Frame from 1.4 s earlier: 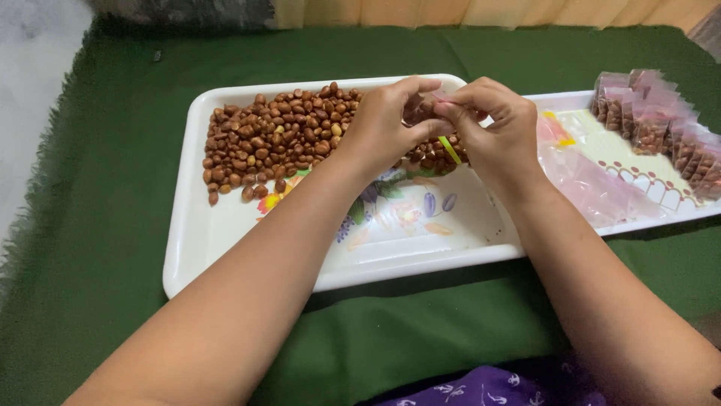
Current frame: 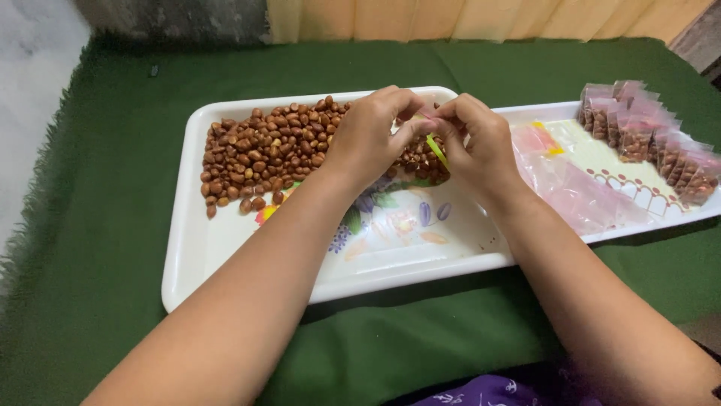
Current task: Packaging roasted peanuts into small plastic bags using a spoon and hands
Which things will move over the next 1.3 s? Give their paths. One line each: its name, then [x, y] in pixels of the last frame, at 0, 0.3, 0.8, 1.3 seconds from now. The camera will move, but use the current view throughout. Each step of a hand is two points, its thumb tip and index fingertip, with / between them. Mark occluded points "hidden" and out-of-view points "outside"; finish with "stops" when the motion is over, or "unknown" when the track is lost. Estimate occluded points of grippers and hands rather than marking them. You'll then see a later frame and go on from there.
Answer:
left hand: [429, 124]/[424, 117] [426, 118]/[419, 120] [424, 117]/[416, 118] [421, 109]/[418, 108]

